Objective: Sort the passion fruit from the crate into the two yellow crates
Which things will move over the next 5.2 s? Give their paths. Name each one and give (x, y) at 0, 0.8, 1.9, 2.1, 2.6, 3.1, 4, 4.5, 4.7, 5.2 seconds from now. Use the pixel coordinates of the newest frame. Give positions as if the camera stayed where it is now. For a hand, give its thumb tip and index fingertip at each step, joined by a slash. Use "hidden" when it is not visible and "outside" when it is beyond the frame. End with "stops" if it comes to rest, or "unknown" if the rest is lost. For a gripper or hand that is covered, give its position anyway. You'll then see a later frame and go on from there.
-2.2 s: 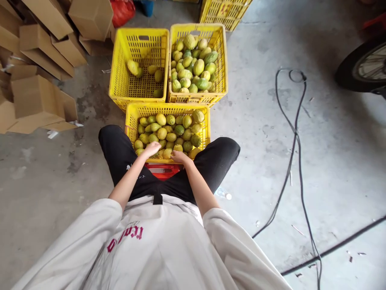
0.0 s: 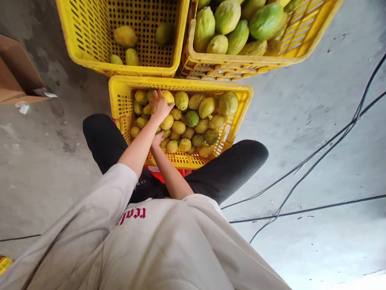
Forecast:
bright yellow passion fruit: (166, 98) (147, 126) (155, 151) (152, 153) (155, 151) (155, 153) (155, 154) (157, 148) stops
yellow-green mottled passion fruit: hidden (159, 135) (184, 161) (189, 159) (183, 155) (178, 163) (180, 160) (183, 155) (184, 154) (180, 160)
left hand: (173, 103)/(164, 93) (146, 122)/(140, 118) (145, 148)/(157, 140) (145, 145)/(159, 143) (152, 148)/(158, 141) (154, 153)/(153, 142) (155, 155)/(155, 141) (147, 147)/(157, 137) (148, 146)/(158, 137) (150, 149)/(156, 138)

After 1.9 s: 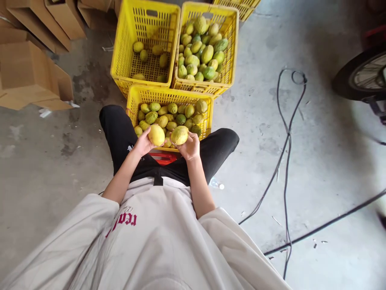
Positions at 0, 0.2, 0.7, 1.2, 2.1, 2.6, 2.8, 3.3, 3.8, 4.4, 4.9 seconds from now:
left hand: (151, 122)/(159, 125) (152, 118)/(160, 127) (157, 123)/(160, 126) (157, 129)/(156, 126) (158, 131)/(158, 124) (152, 123)/(159, 121) (153, 121)/(160, 122) (155, 124)/(158, 123) (156, 126)/(159, 123) (153, 125)/(159, 123) (152, 121)/(158, 125)
right hand: (186, 125)/(179, 129) (188, 122)/(180, 128) (182, 126)/(180, 127) (171, 134)/(177, 130) (175, 132)/(179, 129) unknown

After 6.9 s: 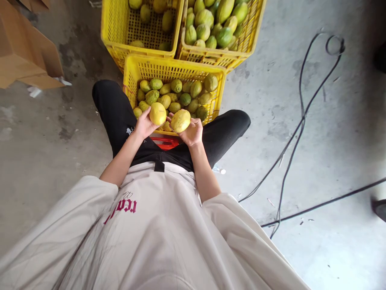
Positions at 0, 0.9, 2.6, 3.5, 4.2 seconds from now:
left hand: (150, 105)/(157, 105) (155, 106)/(161, 105) (155, 106)/(166, 107) (156, 102)/(162, 110) (150, 102)/(161, 104)

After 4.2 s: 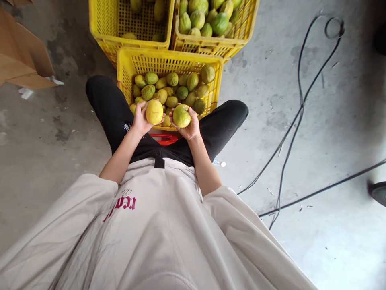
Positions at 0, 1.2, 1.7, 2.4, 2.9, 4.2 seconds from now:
left hand: (145, 97)/(157, 99) (152, 98)/(158, 97) (154, 103)/(158, 100) (156, 104)/(159, 99) (155, 104)/(160, 104) (158, 107)/(156, 106)
right hand: (186, 101)/(179, 105) (186, 102)/(178, 104) (179, 103)/(176, 106) (184, 103)/(176, 107) (176, 108)/(175, 110) (174, 108)/(173, 108)

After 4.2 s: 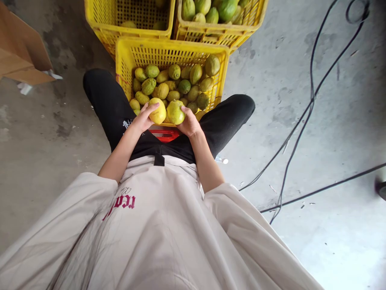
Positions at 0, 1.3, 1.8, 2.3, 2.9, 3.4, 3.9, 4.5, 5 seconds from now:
yellow-green mottled passion fruit: (176, 112) (179, 113) (175, 112) (177, 113) (175, 110) (179, 112) (177, 110) (175, 114) (188, 82)
left hand: (159, 103)/(157, 101) (159, 106)/(164, 102) (160, 104)/(157, 102) (161, 104)/(159, 104) (162, 103)/(157, 99) (161, 108)/(159, 103) (156, 102)/(158, 100) (157, 100)/(155, 99) (148, 104)/(147, 106)
right hand: (176, 103)/(175, 103) (176, 105)/(177, 105) (177, 106)/(174, 103) (174, 107)/(175, 106) (177, 105)/(175, 103) (178, 100)/(180, 98) (182, 101)/(180, 100) (172, 108)/(179, 105) (194, 62)/(197, 68)

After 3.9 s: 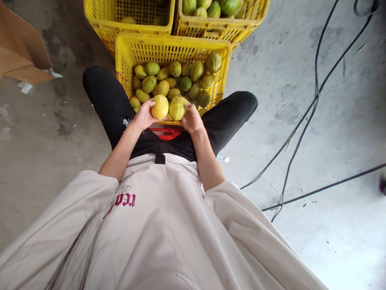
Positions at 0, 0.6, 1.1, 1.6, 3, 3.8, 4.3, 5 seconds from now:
bright yellow passion fruit: (160, 107) (158, 108) (152, 114) (151, 115) outside stops
yellow-green mottled passion fruit: (177, 108) (176, 112) (189, 79) hidden outside stops
left hand: (156, 100)/(158, 97) (158, 98)/(155, 97) (148, 102)/(147, 104) (146, 105)/(146, 105) (145, 110)/(146, 109) (147, 111)/(147, 110) (148, 106)/(147, 99) (152, 99)/(149, 91)
right hand: (183, 98)/(181, 97) (173, 106)/(180, 103) (195, 58)/(198, 64) unknown

